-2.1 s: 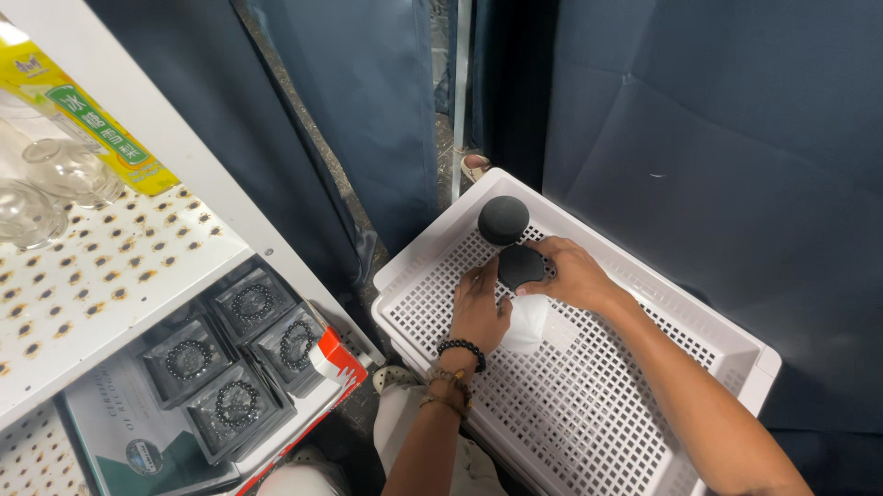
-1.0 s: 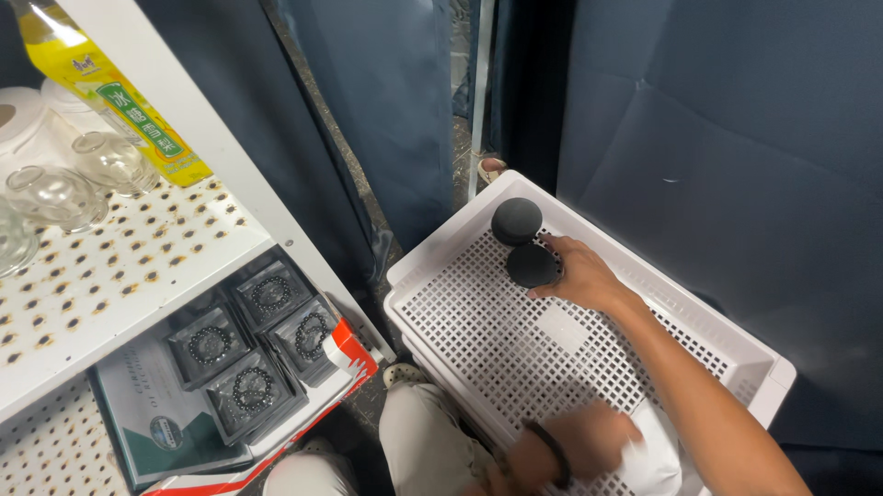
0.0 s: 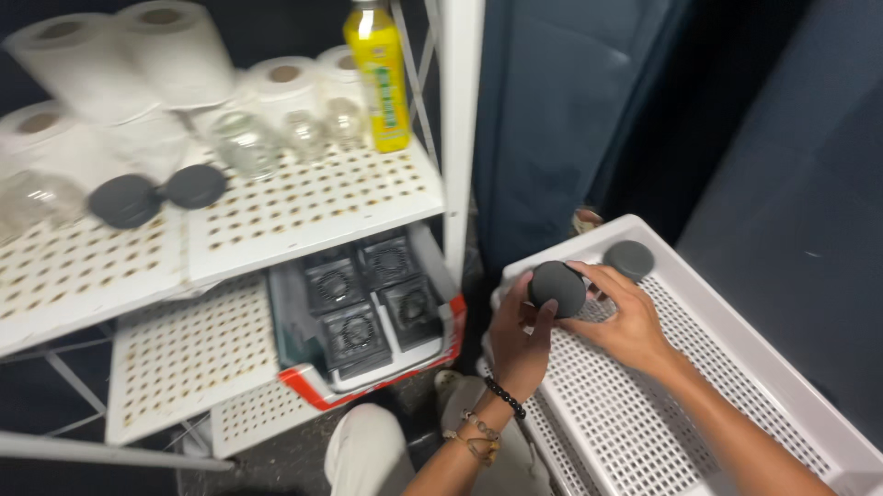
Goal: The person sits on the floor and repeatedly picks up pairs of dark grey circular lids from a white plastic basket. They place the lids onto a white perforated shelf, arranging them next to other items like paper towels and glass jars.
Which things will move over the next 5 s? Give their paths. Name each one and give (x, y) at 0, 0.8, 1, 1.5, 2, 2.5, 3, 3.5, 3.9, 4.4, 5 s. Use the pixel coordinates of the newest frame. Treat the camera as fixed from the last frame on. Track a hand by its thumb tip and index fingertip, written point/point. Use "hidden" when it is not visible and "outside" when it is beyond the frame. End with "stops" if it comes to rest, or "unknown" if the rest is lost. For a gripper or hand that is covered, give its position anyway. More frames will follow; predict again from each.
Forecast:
dark grey round lid: (556, 289) (210, 185) (194, 169) (204, 173) (198, 168) (197, 166) (193, 163) (193, 164) (191, 162) (196, 164) (203, 165)
left hand: (547, 304)/(527, 275) (199, 206)/(167, 186) (177, 188)/(152, 171) (189, 197)/(164, 181) (185, 193)/(162, 181) (196, 195)/(164, 177) (194, 196)/(164, 177) (190, 199)/(165, 183) (188, 199)/(164, 184) (198, 204)/(191, 200) (195, 202)/(188, 197)
right hand: (554, 324)/(568, 265) (207, 212)/(215, 180) (183, 193)/(197, 162) (207, 195)/(208, 167) (206, 191)/(213, 165) (220, 186)/(216, 159) (217, 195)/(212, 165) (219, 193)/(213, 160) (216, 195)/(212, 161) (217, 194)/(213, 160) (221, 188)/(230, 163)

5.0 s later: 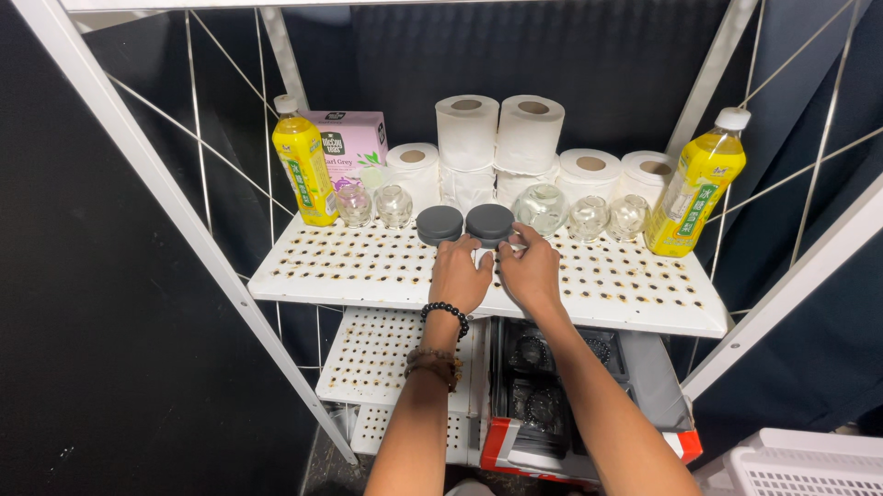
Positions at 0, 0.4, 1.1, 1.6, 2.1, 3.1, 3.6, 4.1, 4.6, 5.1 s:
left hand: (488, 252)/(478, 244) (487, 255)/(477, 244) (522, 291)/(532, 285) outside outside outside outside outside outside outside
right hand: (505, 246)/(515, 227) (506, 247)/(513, 231) (786, 420)/(774, 405) outside outside outside outside outside stops

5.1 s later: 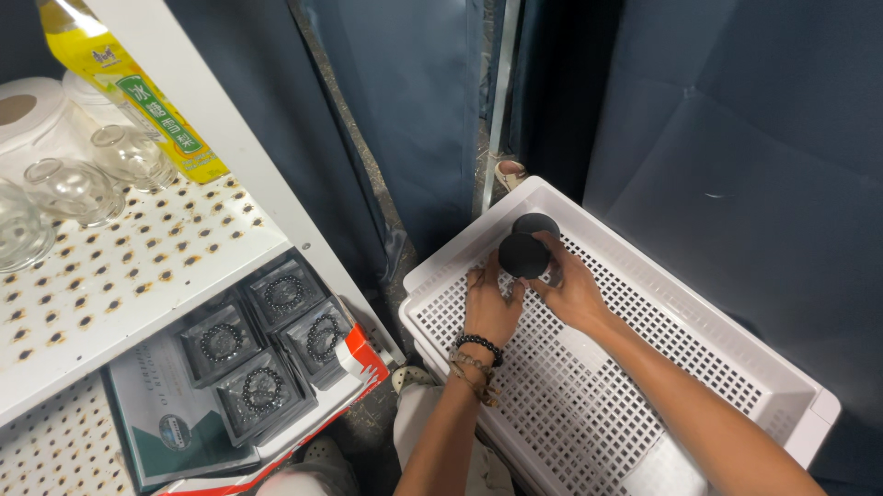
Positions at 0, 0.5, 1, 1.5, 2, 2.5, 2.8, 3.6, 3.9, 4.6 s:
dark grey round lid: (523, 255) (503, 259) (300, 317) outside outside outside outside outside outside outside
left hand: (521, 282)/(495, 255) (484, 263)/(480, 257) (295, 347)/(262, 331) outside outside outside outside outside outside outside
right hand: (527, 278)/(538, 232) (507, 289)/(514, 234) (321, 355)/(308, 277) outside outside outside outside outside outside outside

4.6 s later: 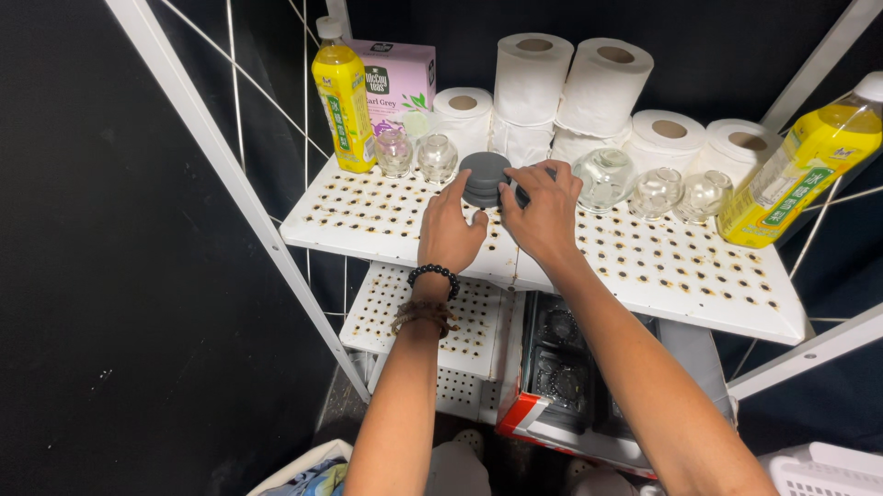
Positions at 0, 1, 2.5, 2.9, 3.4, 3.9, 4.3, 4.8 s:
left hand: (476, 215)/(466, 174) (472, 214)/(474, 214) outside/(766, 494) outside outside outside outside outside
right hand: (502, 187)/(505, 175) (529, 195)/(516, 200) (774, 476)/(752, 452) outside outside outside outside outside

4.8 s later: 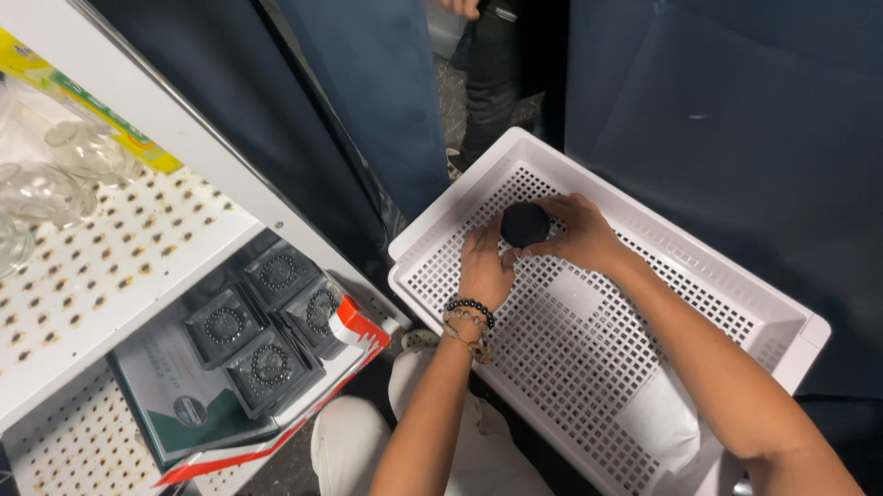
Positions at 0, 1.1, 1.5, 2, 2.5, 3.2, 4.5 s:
dark grey round lid: (524, 225) (399, 282) outside outside outside outside outside
left hand: (512, 249)/(498, 213) (405, 254)/(384, 229) (102, 349)/(59, 328) outside outside outside outside
right hand: (517, 256)/(532, 203) (425, 298)/(414, 220) (139, 383)/(94, 347) outside outside outside outside

